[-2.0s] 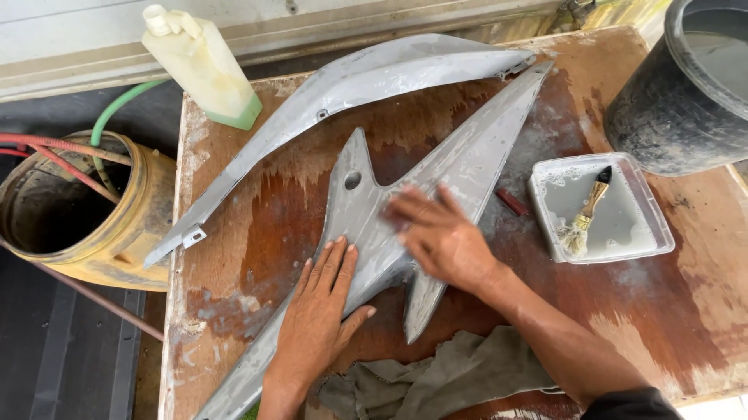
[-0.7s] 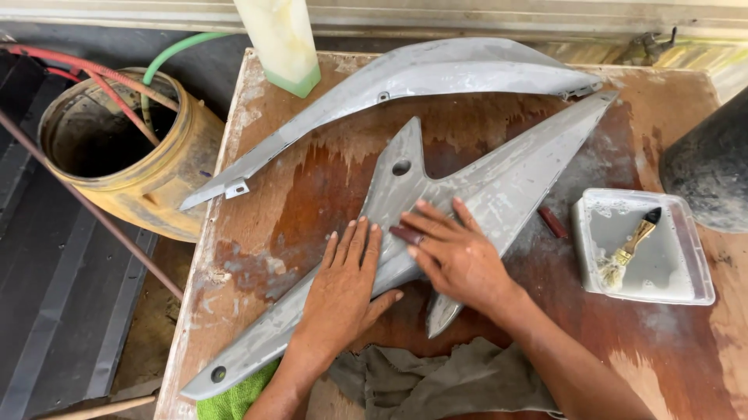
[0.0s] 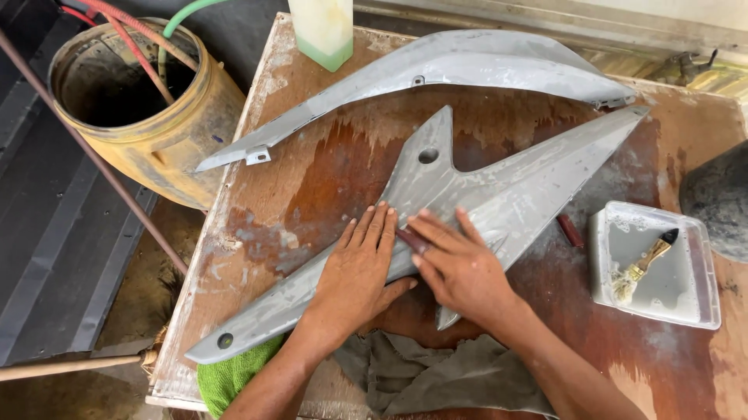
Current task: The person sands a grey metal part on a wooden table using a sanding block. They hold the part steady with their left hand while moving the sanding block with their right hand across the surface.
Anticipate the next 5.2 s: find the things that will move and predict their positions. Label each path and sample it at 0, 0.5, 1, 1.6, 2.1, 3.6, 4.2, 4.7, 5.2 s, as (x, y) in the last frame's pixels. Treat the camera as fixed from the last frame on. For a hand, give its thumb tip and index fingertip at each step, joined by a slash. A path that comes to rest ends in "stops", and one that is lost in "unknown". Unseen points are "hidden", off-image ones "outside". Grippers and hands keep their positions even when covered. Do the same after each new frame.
dark red sanding block: (414, 240) (447, 227) (459, 217) (446, 235) (443, 231) (433, 221) (400, 252) (458, 194) (496, 169)
grey forked pointed panel: (415, 216) (414, 218) (414, 219) (413, 219) (412, 219) (396, 226) (389, 230) (406, 226) (415, 223)
left hand: (411, 287)/(389, 213) (412, 287)/(390, 214) (411, 288)/(389, 214) (410, 289)/(389, 215) (409, 287)/(388, 215) (370, 228)/(377, 207) (363, 225)/(380, 219) (398, 259)/(384, 221) (411, 279)/(395, 219)
right hand: (415, 256)/(409, 247) (443, 237)/(443, 238) (458, 228)/(451, 220) (443, 245)/(442, 249) (439, 240)/(437, 242) (432, 236)/(427, 219) (396, 269)/(396, 261) (455, 211)/(458, 222) (493, 189)/(488, 174)

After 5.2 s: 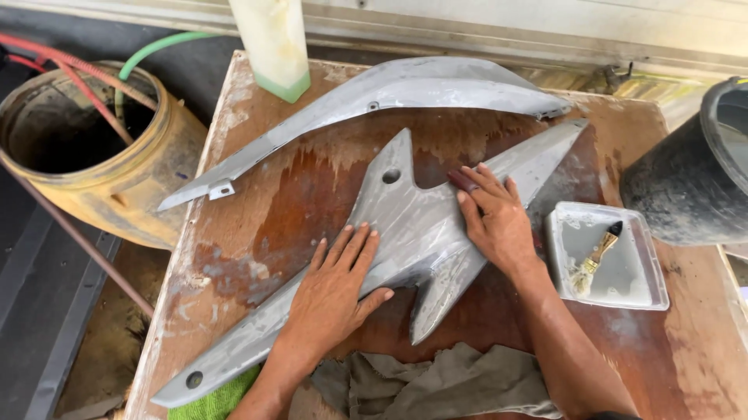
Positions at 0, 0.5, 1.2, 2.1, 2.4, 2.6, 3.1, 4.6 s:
dark red sanding block: (463, 181) (464, 198) (444, 216) (441, 219) (444, 218) (459, 203) (442, 208) (475, 199)
left hand: (392, 290)/(372, 235) (381, 296)/(356, 241) (430, 247)/(418, 203) (417, 236)/(407, 208) (416, 238)/(403, 207) (415, 237)/(401, 207) (414, 236)/(401, 206) (431, 253)/(425, 213)
right hand: (461, 199)/(456, 186) (462, 218)/(459, 204) (447, 231)/(437, 225) (441, 236)/(440, 241) (440, 235)/(436, 235) (457, 216)/(452, 213) (442, 222)/(439, 220) (476, 218)/(468, 196)

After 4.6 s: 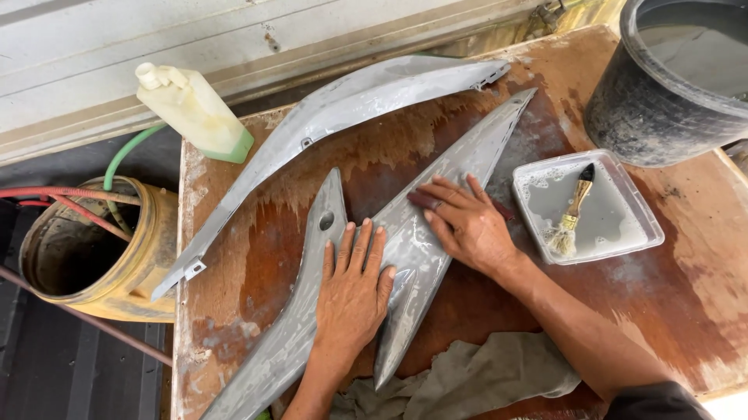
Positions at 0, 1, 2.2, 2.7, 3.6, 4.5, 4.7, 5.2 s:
dark red sanding block: (424, 199) (421, 219) (418, 210) (460, 183) (440, 188) (440, 179) (421, 208) (422, 208)
left hand: (395, 269)/(378, 231) (395, 270)/(380, 231) (394, 270)/(378, 232) (396, 272)/(382, 232) (416, 242)/(402, 205) (413, 242)/(396, 204) (413, 242)/(392, 204) (401, 235)/(391, 203)
right hand: (432, 218)/(416, 199) (426, 234)/(414, 214) (420, 227)/(411, 213) (458, 199)/(450, 176) (437, 201)/(432, 195) (442, 193)/(434, 180) (419, 220)/(409, 208) (424, 225)/(415, 211)

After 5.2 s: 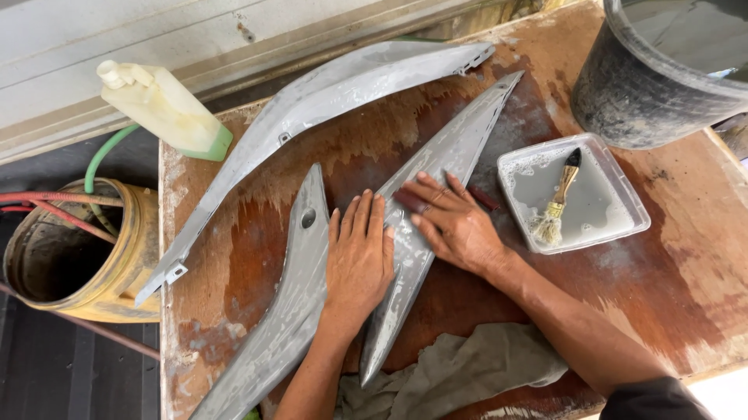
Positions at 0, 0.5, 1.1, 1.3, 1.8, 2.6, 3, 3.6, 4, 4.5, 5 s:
dark red sanding block: (410, 201) (420, 209) (451, 189) (440, 200) (436, 204) (443, 211) (424, 260) (414, 280) (404, 312) (410, 306) (406, 339)
left hand: (390, 229)/(378, 197) (377, 227)/(377, 199) (383, 233)/(375, 199) (386, 234)/(375, 199) (388, 232)/(375, 198) (390, 229)/(378, 195) (392, 222)/(380, 188) (391, 216)/(377, 183) stops
right hand: (412, 218)/(404, 204) (416, 233)/(408, 202) (445, 212)/(442, 178) (437, 224)/(431, 191) (432, 232)/(425, 196) (439, 235)/(432, 207) (424, 276)/(414, 261) (416, 292)/(406, 279) (406, 322)/(397, 313) (414, 312)/(397, 304) (414, 350)/(396, 346)

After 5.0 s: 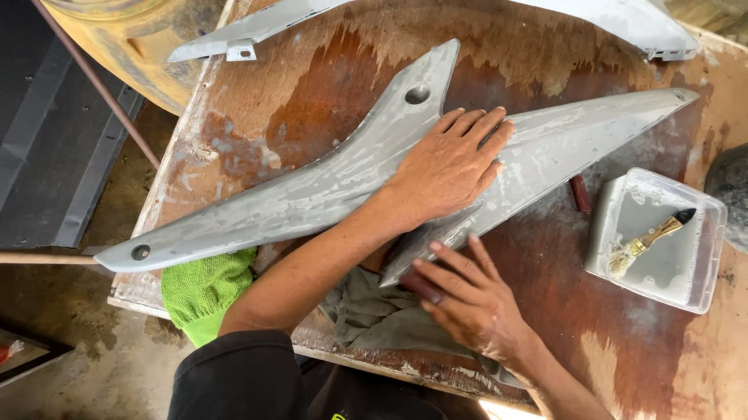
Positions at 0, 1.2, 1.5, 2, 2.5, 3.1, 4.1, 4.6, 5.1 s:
dark red sanding block: (423, 287) (421, 290) (401, 294) (415, 296) (426, 294) (405, 293) (417, 295) (404, 295) (418, 280)
right hand: (423, 299)/(413, 288) (429, 300)/(411, 289) (417, 307)/(394, 292) (425, 305)/(419, 303) (430, 299)/(429, 297) (421, 303)/(405, 292) (435, 302)/(418, 293) (420, 301)/(401, 288) (423, 290)/(410, 279)

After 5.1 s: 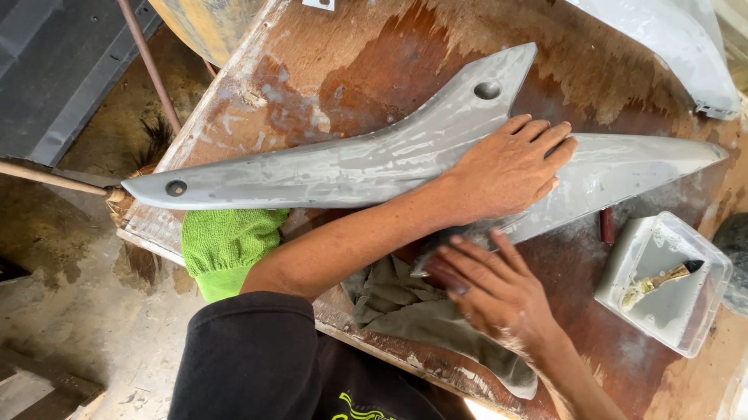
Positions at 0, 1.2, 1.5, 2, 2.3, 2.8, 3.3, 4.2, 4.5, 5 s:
dark red sanding block: (446, 275) (451, 275) (499, 267) (476, 270) (498, 259) (457, 280) (469, 275) (502, 253) (494, 259) (511, 247)
right hand: (449, 286)/(440, 273) (443, 282)/(437, 267) (491, 276)/(489, 263) (470, 275)/(466, 258) (491, 268)/(494, 251) (454, 290)/(451, 270) (463, 278)/(456, 261) (494, 265)/(494, 247) (487, 264)/(483, 247) (505, 257)/(512, 236)

